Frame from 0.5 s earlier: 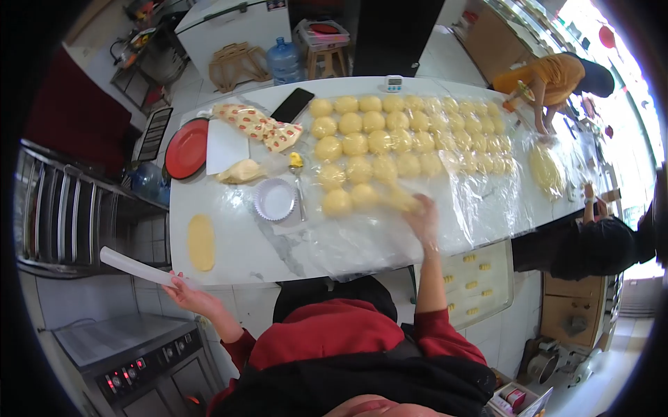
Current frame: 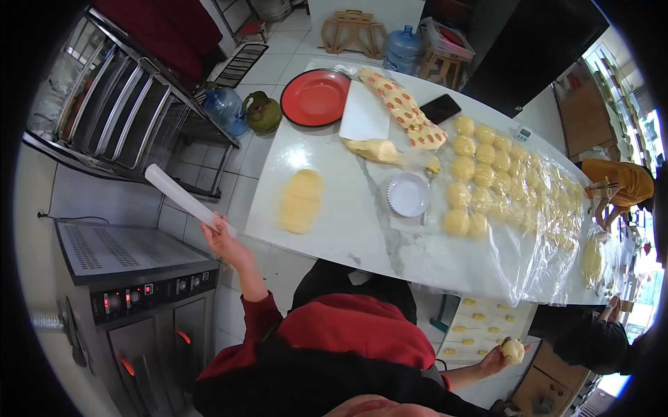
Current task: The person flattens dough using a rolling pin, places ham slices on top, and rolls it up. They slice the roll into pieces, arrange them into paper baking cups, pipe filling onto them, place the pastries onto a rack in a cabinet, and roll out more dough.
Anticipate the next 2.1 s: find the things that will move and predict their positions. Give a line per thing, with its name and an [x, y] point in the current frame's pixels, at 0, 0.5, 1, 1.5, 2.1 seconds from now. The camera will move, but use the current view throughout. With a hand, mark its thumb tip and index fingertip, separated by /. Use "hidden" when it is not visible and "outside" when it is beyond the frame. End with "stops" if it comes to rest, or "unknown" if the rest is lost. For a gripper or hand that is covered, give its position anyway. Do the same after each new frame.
white rolling pin: [189, 200] [185, 183] [187, 191] [248, 174] [349, 221]
yellow dough ball: [512, 351] [329, 221] [333, 221] [336, 220] [345, 216]
stack of white paper baking cups: [407, 195] [407, 195] [424, 147] [407, 138] [407, 138]
left hand: [215, 219]/[203, 213] [202, 206]/[194, 198] [205, 214]/[195, 208] [248, 204]/[240, 191] [323, 227]/[330, 212]
right hand: [506, 353]/[525, 340] [337, 243]/[338, 202] [404, 169]/[409, 160] [337, 232]/[337, 209] [366, 236]/[375, 207]

